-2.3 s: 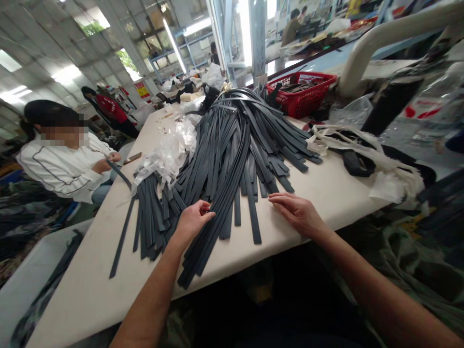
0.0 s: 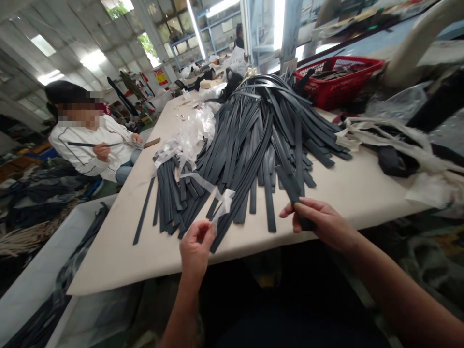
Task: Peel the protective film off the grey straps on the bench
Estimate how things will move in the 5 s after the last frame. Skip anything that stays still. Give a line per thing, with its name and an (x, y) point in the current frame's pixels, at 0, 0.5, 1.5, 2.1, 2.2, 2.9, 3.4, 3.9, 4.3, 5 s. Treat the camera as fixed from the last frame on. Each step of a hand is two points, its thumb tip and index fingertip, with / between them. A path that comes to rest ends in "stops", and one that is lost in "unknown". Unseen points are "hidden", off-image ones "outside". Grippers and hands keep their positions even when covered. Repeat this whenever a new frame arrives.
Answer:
dark grey strap: (301, 213) (265, 237) (263, 220) (266, 217) (267, 218) (266, 214) (269, 232) (272, 250) (277, 262) (299, 285)
clear plastic film sleeve: (214, 191) (224, 201) (231, 212) (235, 197) (237, 192) (239, 198) (195, 193) (178, 222) (190, 220) (207, 225)
left hand: (213, 226)/(211, 226) (205, 251)/(210, 247) (227, 227)/(259, 242) (242, 248)/(248, 237) (249, 257)/(255, 245) (265, 279)/(270, 282) (166, 202)/(170, 204) (206, 218)/(211, 220) (218, 221)/(222, 223) (245, 250)/(253, 246)
right hand: (292, 203)/(282, 212) (243, 212)/(236, 215) (238, 204)/(228, 208) (246, 195)/(236, 200) (245, 195)/(238, 200) (250, 197)/(244, 202) unknown

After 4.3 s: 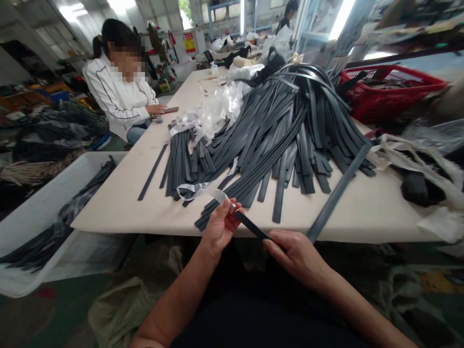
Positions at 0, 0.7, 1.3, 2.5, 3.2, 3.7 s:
dark grey strap: (279, 247) (299, 270) (300, 284) (218, 268) (285, 281) (282, 276)
clear plastic film sleeve: (203, 190) (219, 198) (243, 212) hidden (217, 248) (223, 247)
left hand: (229, 198)/(232, 201) (253, 228)/(259, 228) (290, 267)/(295, 265) unknown
right hand: (265, 241)/(277, 257) (291, 272)/(307, 298) (306, 294)/(315, 316) (264, 271)/(257, 278) (318, 299)/(338, 317) (304, 300)/(288, 276)

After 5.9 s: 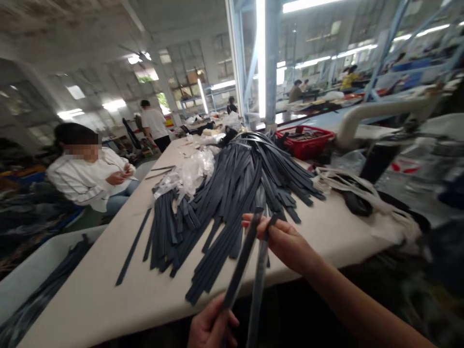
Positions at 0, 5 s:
left hand: (230, 310)/(234, 299) (212, 259)/(215, 251)

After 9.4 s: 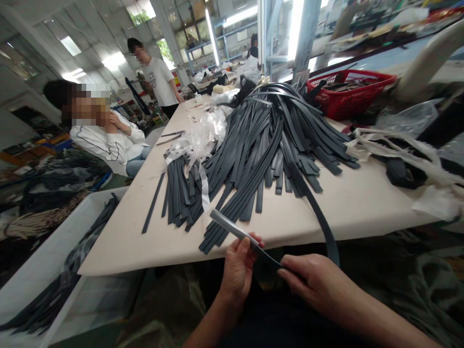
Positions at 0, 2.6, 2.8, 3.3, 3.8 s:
dark grey strap: (290, 271) (317, 274) (316, 268) (318, 271) (300, 300)
clear plastic film sleeve: (208, 205) (248, 215) (246, 212) (261, 224) (267, 269)
left hand: (247, 238)/(251, 236) (324, 278)/(324, 274) (319, 272)/(321, 270) (301, 266)/(309, 263) (212, 203)/(215, 196)

